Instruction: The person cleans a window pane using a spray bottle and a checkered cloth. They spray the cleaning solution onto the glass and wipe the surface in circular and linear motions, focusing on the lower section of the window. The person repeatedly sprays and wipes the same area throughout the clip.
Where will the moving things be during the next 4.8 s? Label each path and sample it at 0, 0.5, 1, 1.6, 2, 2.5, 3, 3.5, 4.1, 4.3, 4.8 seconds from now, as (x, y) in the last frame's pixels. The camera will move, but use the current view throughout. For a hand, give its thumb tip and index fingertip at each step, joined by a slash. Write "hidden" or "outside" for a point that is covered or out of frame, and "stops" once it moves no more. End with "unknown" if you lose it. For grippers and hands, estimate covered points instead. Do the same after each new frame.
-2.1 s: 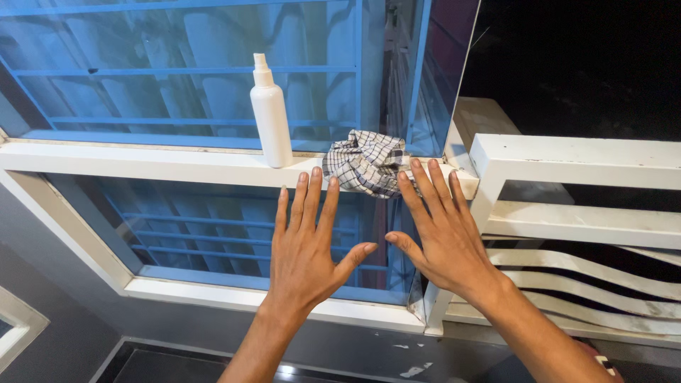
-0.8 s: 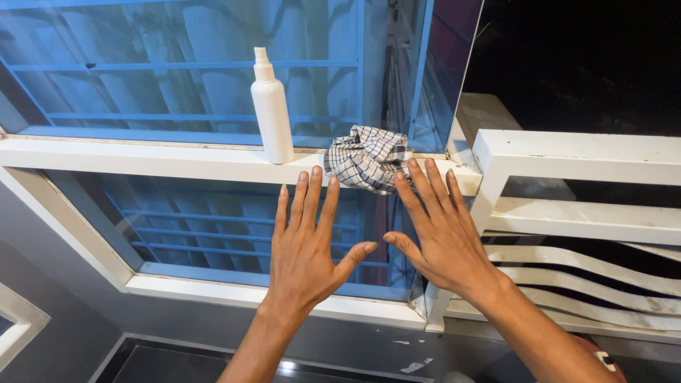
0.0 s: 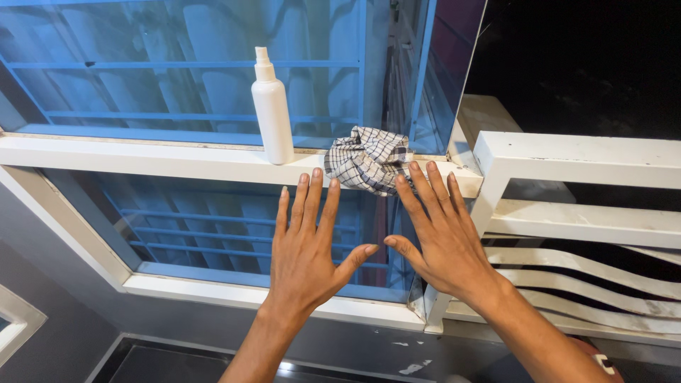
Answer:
white spray bottle: (271, 113) (271, 113) (271, 113) (268, 113) (281, 112) (352, 138) (372, 136) (441, 167) (473, 137) (497, 114) (503, 89)
checkered cloth: (367, 160) (367, 160) (367, 160) (343, 164) (356, 161) (389, 170) (397, 181) (378, 163) (307, 144) stops
left hand: (376, 248)/(332, 181) (369, 242)/(327, 180) (297, 158)/(255, 128) (293, 134)/(245, 109) (310, 136)/(272, 111) (372, 158)/(345, 130) (376, 168)/(356, 125) (402, 198)/(396, 148) (315, 151)/(304, 133) (308, 150)/(293, 136) (309, 151)/(292, 140)
right hand: (384, 243)/(398, 178) (375, 243)/(381, 181) (350, 197)/(341, 154) (353, 180)/(352, 152) (360, 167)/(373, 154) (392, 148)/(383, 134) (363, 147)/(386, 74) (419, 166)/(470, 80) (440, 131)/(498, 51) (457, 97)/(518, 32) (474, 63)/(536, 16)

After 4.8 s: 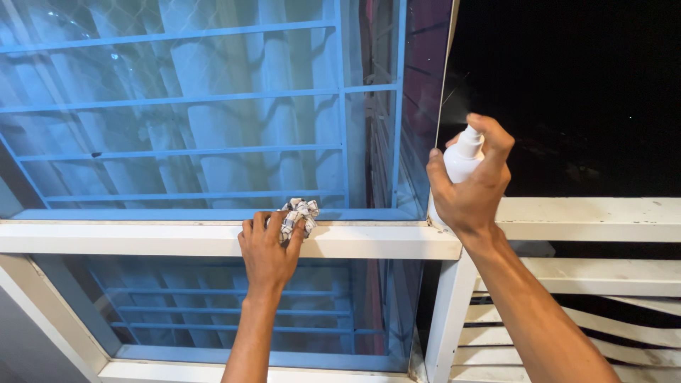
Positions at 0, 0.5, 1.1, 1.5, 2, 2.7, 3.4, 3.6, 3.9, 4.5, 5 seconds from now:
white spray bottle: (460, 170) (412, 175) (360, 174) (378, 196) (395, 211) (453, 230) (468, 247) (461, 263) (410, 325) (415, 359) (408, 365)
checkered cloth: (297, 218) (293, 221) (290, 225) (291, 227) (289, 228) (293, 225) (287, 215) (285, 222) (338, 273) (352, 326) (360, 344)
left hand: (302, 224)/(287, 214) (297, 229)/(284, 215) (294, 235)/(284, 217) (295, 236)/(284, 218) (294, 235)/(283, 219) (297, 232)/(285, 218) (285, 217)/(274, 213) (278, 219)/(279, 225) (294, 268)/(321, 248) (323, 326)/(337, 306) (321, 331)/(355, 315)
right hand: (435, 150)/(473, 119) (385, 163)/(414, 130) (338, 163)/(355, 132) (355, 188)/(373, 154) (374, 206)/(388, 173) (431, 223)/(454, 196) (442, 239)/(472, 206) (436, 256)/(465, 220) (384, 321)/(404, 272) (387, 344)/(412, 294) (386, 346)/(408, 300)

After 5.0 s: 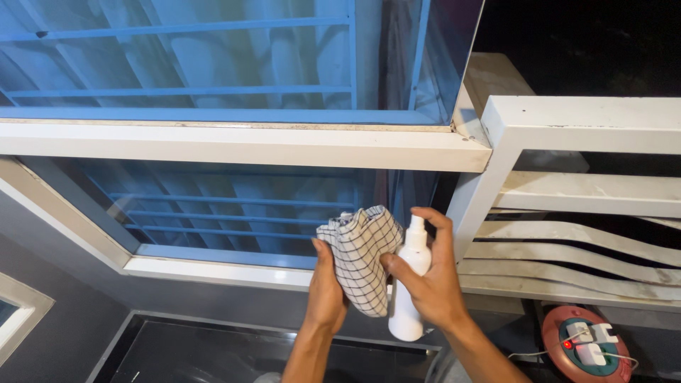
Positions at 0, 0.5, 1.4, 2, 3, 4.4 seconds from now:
white spray bottle: (410, 280) (400, 294) (401, 283) (407, 276) (409, 281) (156, 85)
checkered cloth: (360, 255) (358, 270) (341, 246) (333, 228) (319, 221) (137, 119)
left hand: (317, 242)/(356, 227) (333, 264)/(367, 243) (337, 237)/(333, 219) (304, 216)/(328, 206) (289, 212)/(310, 198) (100, 99)/(119, 92)
right hand: (387, 260)/(415, 214) (368, 275)/(391, 224) (374, 270)/(404, 227) (380, 268)/(407, 240) (385, 270)/(421, 234) (148, 83)/(145, 17)

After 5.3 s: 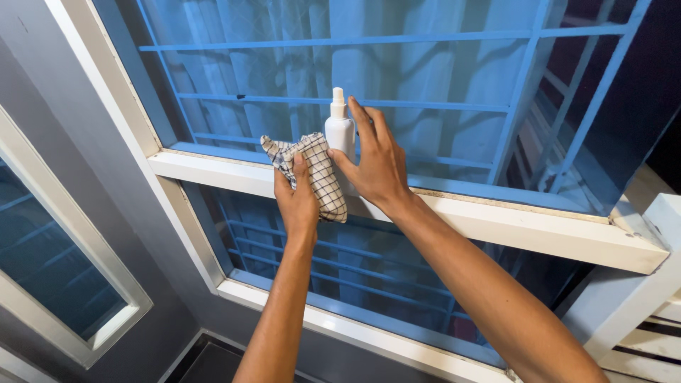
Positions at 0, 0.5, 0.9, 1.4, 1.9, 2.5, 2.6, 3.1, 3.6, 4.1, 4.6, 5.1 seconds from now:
checkered cloth: (312, 172) (306, 191) (404, 249) (538, 241) outside (528, 4) (503, 23) outside (519, 86) outside (514, 94) (608, 90)
left hand: (297, 156)/(303, 150) (276, 178)/(302, 175) (362, 223)/(391, 207) (515, 215)/(453, 177) (485, 136)/(445, 84) (466, 138)/(450, 99) (465, 139)/(449, 101) (464, 148)/(447, 101) (456, 149)/(433, 100) stops
right hand: (331, 154)/(354, 99) (352, 164)/(378, 114) (443, 265)/(428, 208) (564, 249)/(558, 206) (640, 68)/outside (476, 66)/(497, 2) (474, 88)/(469, 36) (633, 45)/outside (491, 142)/(492, 107) (612, 103)/(668, 60) (489, 147)/(493, 107) (554, 121)/(595, 80)

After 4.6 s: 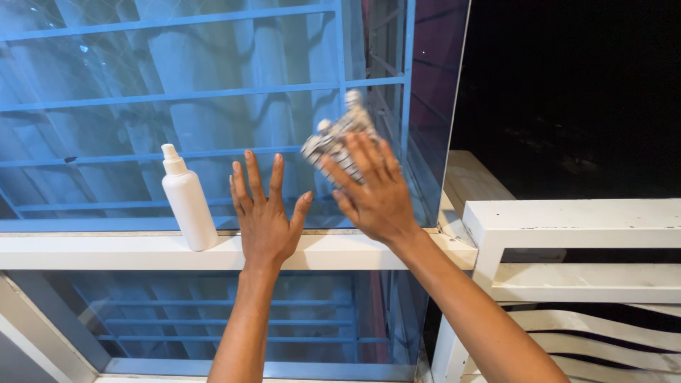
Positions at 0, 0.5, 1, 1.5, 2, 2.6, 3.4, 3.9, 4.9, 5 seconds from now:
checkered cloth: (343, 143) (404, 135) (332, 170) (418, 126) (357, 153) (412, 129) (426, 124) (389, 132) (431, 101) (432, 98)
right hand: (337, 189)/(327, 156) (377, 161)/(392, 129) (339, 200)/(321, 180) (387, 151)/(402, 121) (355, 191)/(342, 159) (383, 164)/(393, 126) (392, 156)/(405, 121) (377, 170)/(380, 136) (407, 135)/(411, 103) (398, 132)/(417, 98)

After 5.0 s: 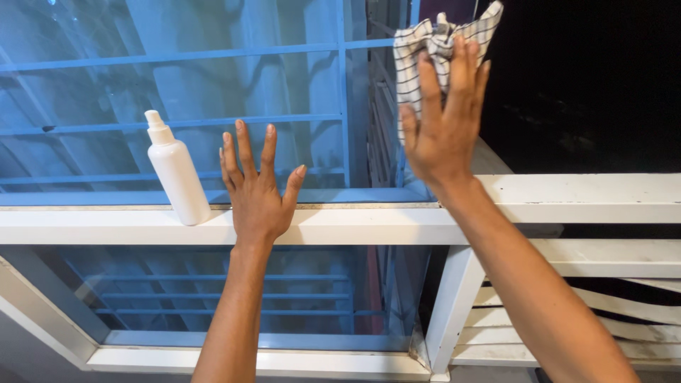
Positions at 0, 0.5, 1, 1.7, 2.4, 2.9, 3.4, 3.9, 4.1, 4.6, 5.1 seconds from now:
checkered cloth: (441, 64) (377, 152) (358, 148) (406, 176) (419, 152) (370, 182) (441, 123) (399, 162) (447, 105) (373, 133) (435, 66)
right hand: (401, 101)/(424, 63) (395, 195)/(372, 169) (383, 182)/(351, 160) (428, 201)/(409, 191) (437, 184)/(423, 170) (392, 206)/(375, 197) (451, 158)/(436, 141) (409, 196)/(397, 176) (435, 148)/(436, 121) (362, 180)/(357, 142) (395, 103)/(426, 49)

